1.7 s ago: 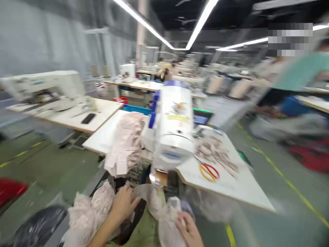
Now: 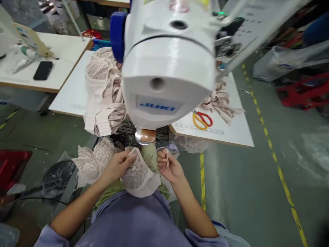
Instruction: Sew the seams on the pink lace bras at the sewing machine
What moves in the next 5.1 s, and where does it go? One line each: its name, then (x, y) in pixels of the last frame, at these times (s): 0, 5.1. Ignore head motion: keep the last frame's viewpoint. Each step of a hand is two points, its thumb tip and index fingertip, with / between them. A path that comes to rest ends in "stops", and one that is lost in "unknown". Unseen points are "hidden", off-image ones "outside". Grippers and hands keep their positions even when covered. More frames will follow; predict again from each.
pink lace bra: (139, 175) (153, 148)
left hand: (135, 156)/(129, 166) (151, 152)/(151, 135)

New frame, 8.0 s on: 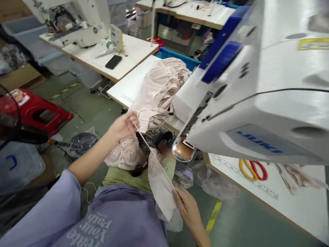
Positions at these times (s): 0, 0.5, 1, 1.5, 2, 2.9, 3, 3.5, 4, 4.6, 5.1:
pink lace bra: (161, 182) (160, 169) (157, 177) (157, 168) (158, 159) (157, 157) (158, 156) (160, 160) (162, 160) (167, 163) (167, 162)
pink bra strap: (144, 141) (139, 154) (148, 160) (158, 166) (170, 173) (168, 160) (168, 160) (170, 170) (172, 173) (180, 172) (181, 176)
left hand: (136, 112)/(136, 119) (125, 121)/(124, 130) (156, 165)/(152, 171) (163, 172)/(160, 172) (162, 165)/(160, 172) (164, 163)/(163, 164) (165, 163)/(165, 164) (164, 171)/(161, 173) (169, 171)/(163, 172) (172, 174)/(167, 175) (174, 173)/(166, 175)
right hand: (174, 192)/(169, 195) (181, 175)/(187, 172) (159, 165)/(156, 165) (175, 162)/(172, 165) (164, 170)/(166, 170) (166, 169)/(164, 166) (166, 168)/(164, 164) (168, 174)/(168, 175) (168, 172)/(168, 176) (176, 177)/(179, 176) (173, 174)/(172, 173)

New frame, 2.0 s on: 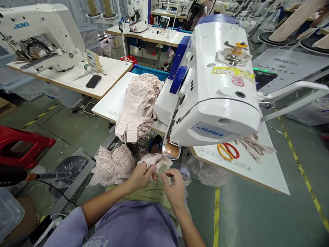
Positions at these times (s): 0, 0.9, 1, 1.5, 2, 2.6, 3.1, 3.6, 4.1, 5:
pink lace bra: (153, 163) (152, 161) (152, 160) (154, 163) (157, 163) (161, 164) (161, 164) (160, 167) (165, 169) (157, 145)
pink bra strap: (166, 173) (161, 162) (161, 161) (165, 170) (168, 172) (174, 169) (175, 173) (174, 171) hidden hidden
left hand: (157, 167)/(157, 175) (158, 165)/(158, 166) (159, 165)/(159, 166) (160, 173)/(158, 176) (164, 171)/(160, 174) (167, 173)/(164, 176) (169, 172)/(162, 175) (169, 169)/(162, 170) (135, 154)/(153, 145) (165, 161)/(171, 151)
right hand: (161, 172)/(163, 172) (161, 171)/(159, 168) (162, 169)/(158, 166) (164, 174)/(164, 175) (164, 173)/(164, 177) (171, 175)/(173, 174) (168, 173)/(167, 173) (169, 170)/(166, 171) (180, 168)/(175, 166) (182, 149)/(177, 149)

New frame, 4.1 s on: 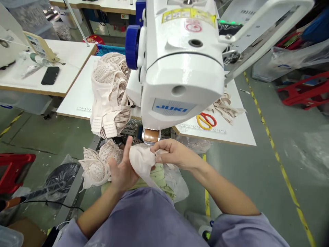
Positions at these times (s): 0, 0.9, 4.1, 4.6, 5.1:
pink lace bra: (142, 162) (135, 137) (139, 139) (161, 164) (151, 160)
pink bra strap: hidden hidden hidden (168, 148) (156, 147)
left hand: (107, 155)/(130, 138) (145, 151)/(150, 139) unknown
right hand: (155, 157)/(152, 156) (159, 135)/(156, 136) (167, 128)/(164, 124) (155, 165)/(157, 167) (149, 157)/(150, 148)

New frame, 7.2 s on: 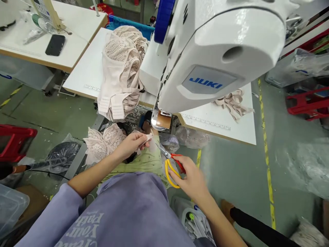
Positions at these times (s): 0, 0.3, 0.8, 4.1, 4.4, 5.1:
pink lace bra: (143, 143) (143, 145) (141, 142) (146, 121) (143, 119) (147, 122)
red and yellow scissors: (171, 163) (162, 157) (165, 161) hidden hidden (218, 104)
left hand: (149, 137)/(147, 145) (149, 140)/(148, 148) (149, 136)/(144, 144) (156, 137)/(158, 121) (153, 137)/(156, 119) (157, 139)/(161, 120)
right hand: (172, 169)/(172, 158) (164, 162)/(163, 153) (164, 168)/(164, 155) unknown

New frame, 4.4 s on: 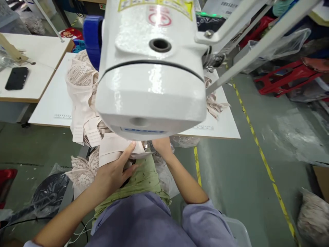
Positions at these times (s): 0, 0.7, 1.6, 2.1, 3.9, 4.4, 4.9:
pink lace bra: (119, 148) (125, 150) (134, 160) (145, 176) hidden hidden (150, 166)
left hand: (135, 165)/(134, 144) (139, 167)/(139, 146) (148, 180)/(143, 161) (160, 208)/(153, 177) unknown
right hand: (148, 126)/(145, 124) (156, 138)/(153, 138) (149, 157)/(148, 151) (157, 171)/(152, 171) unknown

